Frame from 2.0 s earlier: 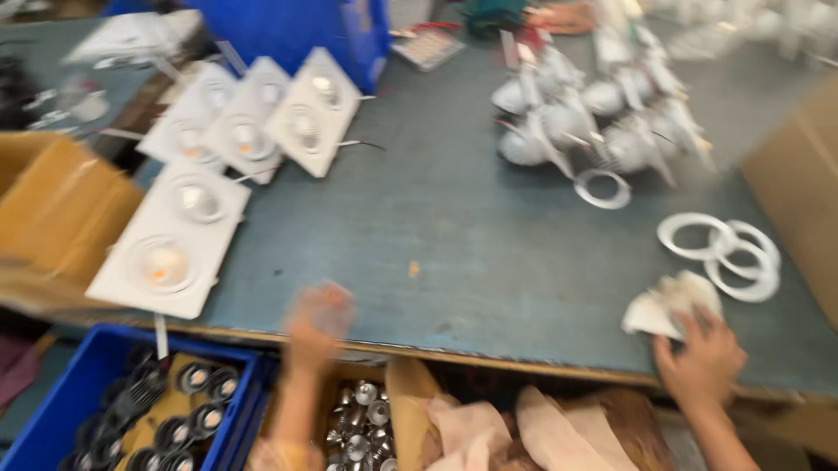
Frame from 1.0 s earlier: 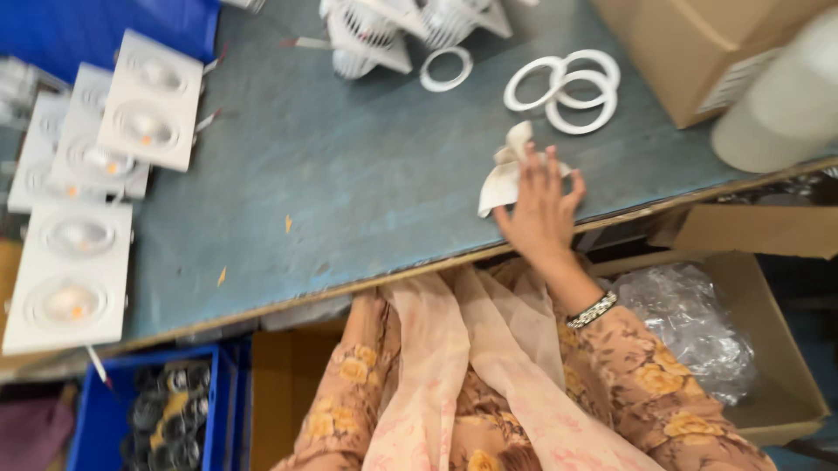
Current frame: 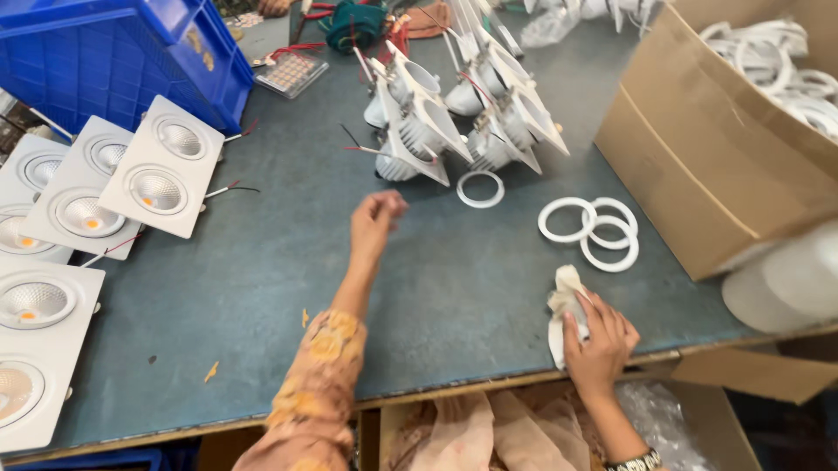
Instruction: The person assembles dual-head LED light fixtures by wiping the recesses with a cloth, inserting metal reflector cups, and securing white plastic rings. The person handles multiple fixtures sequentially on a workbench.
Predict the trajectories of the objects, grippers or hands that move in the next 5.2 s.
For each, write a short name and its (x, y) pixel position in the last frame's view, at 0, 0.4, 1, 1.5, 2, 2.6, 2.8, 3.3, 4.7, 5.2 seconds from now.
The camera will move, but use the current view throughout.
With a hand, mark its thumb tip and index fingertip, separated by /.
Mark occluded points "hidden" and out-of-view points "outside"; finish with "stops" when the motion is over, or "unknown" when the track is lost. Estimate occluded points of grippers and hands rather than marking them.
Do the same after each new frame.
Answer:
white wiping cloth: (566, 311) (576, 325) (572, 322) (564, 320) (454, 351) (401, 335) (406, 341) (401, 346) (483, 346) (498, 322)
white dual-head LED fixture: (423, 107) (432, 105) (421, 72) (397, 274) (396, 289) (408, 291) (409, 293) (405, 295) (408, 299) (384, 297)
left hand: (402, 198)/(405, 192) (446, 80)/(403, 69) (407, 53)/(401, 40) (385, 257)/(388, 236) (361, 304)/(365, 277) (380, 324)/(379, 290) (382, 331)/(382, 295) (376, 339)/(377, 303) (375, 348)/(374, 310) (325, 309)/(322, 276)
right hand: (568, 315)/(579, 295) (578, 328)/(591, 308) (575, 327)/(583, 307) (567, 313)/(577, 299) (449, 332)/(452, 317) (403, 347)/(384, 339) (416, 357)/(400, 347) (409, 362)/(398, 345) (494, 339)/(470, 324) (491, 306)/(492, 285)

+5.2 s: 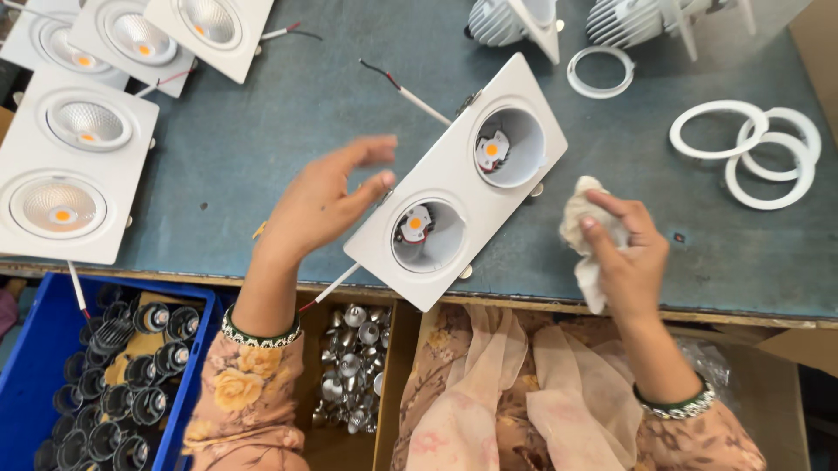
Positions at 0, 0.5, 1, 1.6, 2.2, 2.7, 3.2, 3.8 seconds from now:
white wiping cloth: (587, 238) (496, 149) (505, 156) (508, 161) (456, 138) (479, 157) (496, 157) (510, 156)
white dual-head LED fixture: (458, 181) (463, 191) (466, 192) (467, 194) (430, 184) (436, 184) (459, 193) (470, 197)
left hand: (389, 180)/(389, 142) (489, 157)/(465, 96) (488, 156)/(481, 100) (489, 158)/(480, 98) (451, 154)/(447, 97) (459, 155)/(457, 96) (482, 164)/(475, 98) (490, 163)/(479, 99)
right hand: (583, 217)/(592, 193) (507, 178)/(502, 172) (525, 177)/(507, 173) (521, 180)/(513, 173) (457, 172)/(455, 168) (481, 175)/(478, 172) (507, 172)/(501, 162) (515, 179)/(502, 168)

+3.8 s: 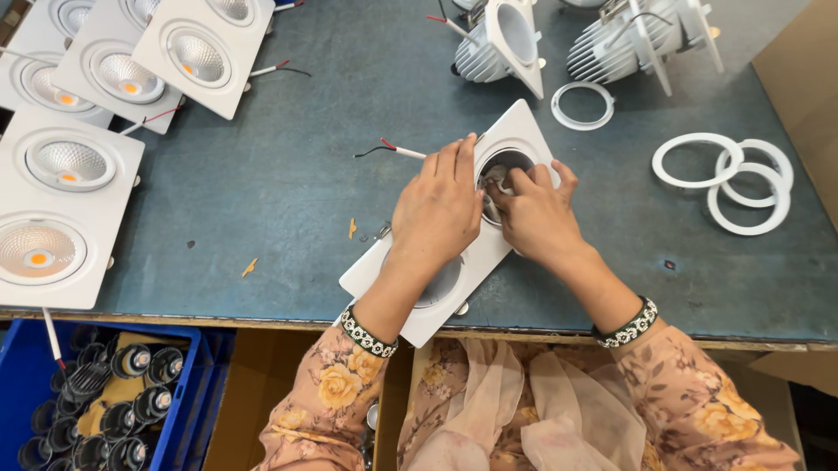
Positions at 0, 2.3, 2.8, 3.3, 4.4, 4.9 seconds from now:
white wiping cloth: (498, 186) (583, 269) (582, 268) (579, 268) (525, 175) (519, 179)
right hand: (504, 208)/(490, 197) (607, 265)/(586, 248) (606, 266)/(587, 250) (604, 266)/(586, 248) (484, 260)/(495, 183) (497, 222)/(499, 190)

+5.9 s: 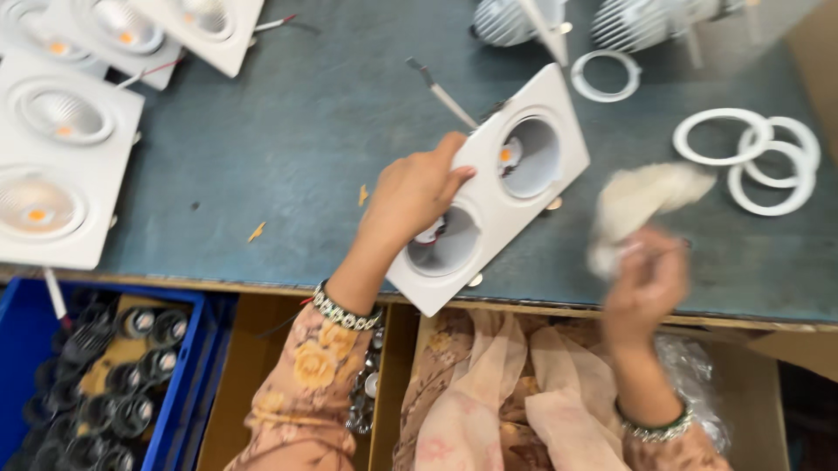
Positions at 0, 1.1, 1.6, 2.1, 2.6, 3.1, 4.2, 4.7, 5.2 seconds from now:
white wiping cloth: (638, 207) (459, 224) (430, 242) (632, 189) stops
white dual-head LED fixture: (484, 192) (492, 192) (471, 197) (456, 199) (428, 202) (429, 202) (472, 191) (468, 193) (455, 197)
metal reflector cup: hidden hidden hidden hidden hidden hidden (816, 346) outside (689, 212)
left hand: (472, 170)/(461, 145) (470, 172)/(458, 152) (456, 174)/(448, 150) (444, 175)/(436, 150) (421, 178)/(407, 154) (422, 176)/(407, 151) (457, 169)/(447, 146) (450, 178)/(443, 141) (442, 178)/(435, 139)
right hand: (622, 236)/(619, 232) (405, 308)/(437, 233) (445, 272)/(438, 245) (641, 243)/(657, 221) (755, 342)/(762, 340) (722, 329)/(745, 319) (780, 319)/(831, 313) outside (660, 226)/(735, 181)

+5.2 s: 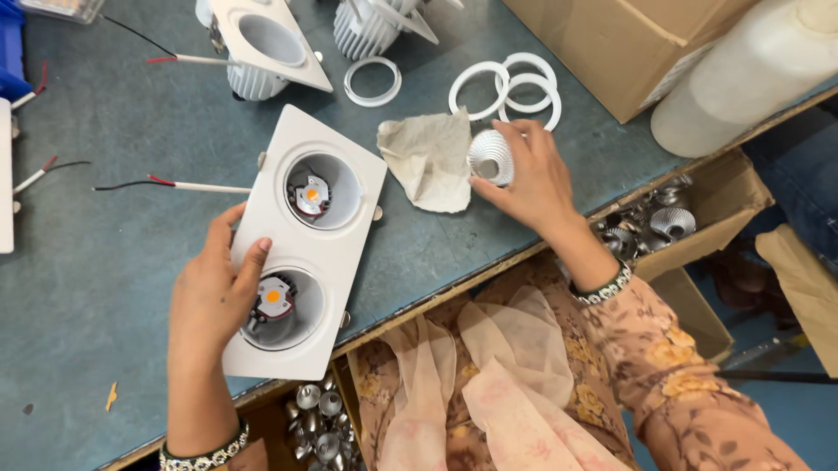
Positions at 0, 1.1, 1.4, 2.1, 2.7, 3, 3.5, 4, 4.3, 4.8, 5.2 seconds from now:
white dual-head LED fixture: (305, 245) (284, 265) (297, 262) (299, 256) (292, 264) (292, 263) (302, 256) (303, 247) (303, 245) (305, 247) (296, 239)
metal reflector cup: (491, 157) (423, 81) stops
bunch of metal reflector cups: hidden hidden hidden hidden hidden (673, 205) (743, 252) (471, 137) (460, 149) (463, 140) (463, 140)
metal reflector cup: hidden hidden hidden hidden hidden hidden (714, 223) (494, 90) (479, 102) (491, 94) (495, 95)
left hand: (266, 240)/(243, 209) (245, 274)/(209, 232) (269, 271)/(228, 231) (278, 267)/(235, 225) (268, 272)/(221, 231) (270, 270)/(224, 229) (283, 261)/(241, 215) (297, 245)/(257, 198) (298, 245)/(260, 198) (298, 241)/(260, 195) (290, 228)/(239, 177)
right hand: (477, 179)/(504, 117) (612, 213)/(635, 182) (600, 198)/(620, 170) (612, 195)/(635, 170) (599, 188)/(622, 164) (668, 183)/(703, 181) (786, 251)/(747, 221) (490, 134)/(512, 69) (467, 149)/(494, 74) (492, 102)/(510, 61) (502, 101)/(499, 77)

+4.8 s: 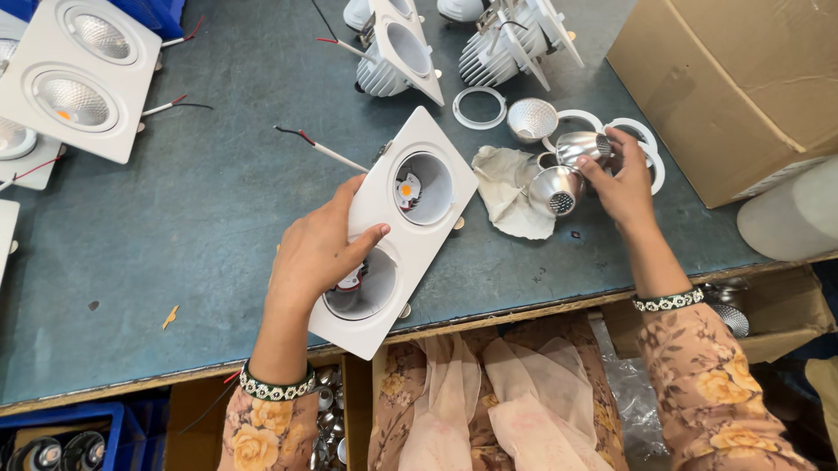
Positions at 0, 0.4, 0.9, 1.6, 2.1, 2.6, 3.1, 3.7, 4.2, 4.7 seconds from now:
metal reflector cup: (583, 149) (599, 151) (435, 258) (372, 276) (366, 277) stops
left hand: (386, 229)/(364, 179) (388, 215)/(360, 157) (432, 300)/(415, 233) (323, 289)/(267, 244) (336, 275)/(310, 240) (344, 273)/(313, 239) (346, 281)/(315, 235) (349, 290)/(315, 236) (347, 276)/(313, 228) (345, 265)/(323, 235)
right hand: (583, 157)/(610, 126) (606, 158)/(606, 136) (467, 235)/(444, 223) (369, 306)/(370, 253) (364, 309)/(364, 262) (357, 309)/(374, 273) (382, 316)/(377, 288) (389, 303)/(378, 278) (382, 327)/(380, 288) (377, 334)/(374, 291)

